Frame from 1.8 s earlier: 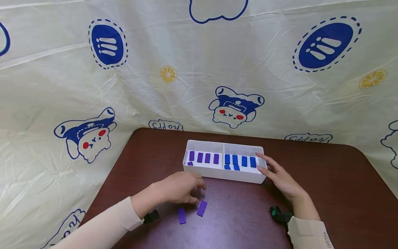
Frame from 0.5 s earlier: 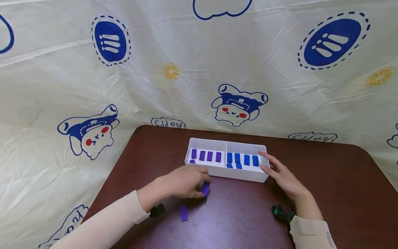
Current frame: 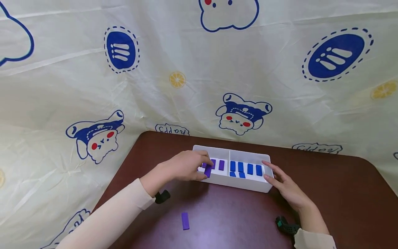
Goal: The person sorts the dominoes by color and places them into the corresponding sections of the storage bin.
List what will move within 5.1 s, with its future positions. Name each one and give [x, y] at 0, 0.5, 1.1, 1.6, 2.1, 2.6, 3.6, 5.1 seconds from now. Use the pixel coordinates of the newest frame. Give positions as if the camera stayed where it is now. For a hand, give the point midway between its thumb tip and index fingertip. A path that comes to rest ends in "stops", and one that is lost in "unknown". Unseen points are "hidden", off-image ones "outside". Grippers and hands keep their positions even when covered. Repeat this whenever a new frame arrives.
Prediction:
purple domino: [208, 171] [207, 162] [207, 165] [207, 165] [207, 165] [206, 168] stops
left hand: [217, 170] [217, 162] [217, 165] [218, 165] [217, 165] [215, 167] [212, 162] [198, 187]

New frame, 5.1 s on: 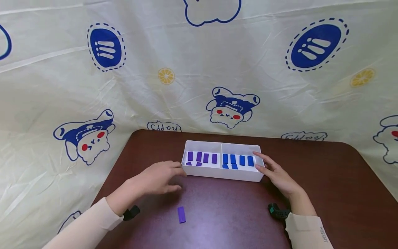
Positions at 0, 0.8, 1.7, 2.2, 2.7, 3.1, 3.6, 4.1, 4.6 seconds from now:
purple domino: [182, 214] [183, 214] [187, 201] [190, 185] [192, 171] [197, 162] [203, 158] [209, 161] [211, 165]
left hand: [191, 181] [191, 211] [193, 200] [195, 184] [198, 170] [204, 162] [209, 158] [214, 160] [217, 164]

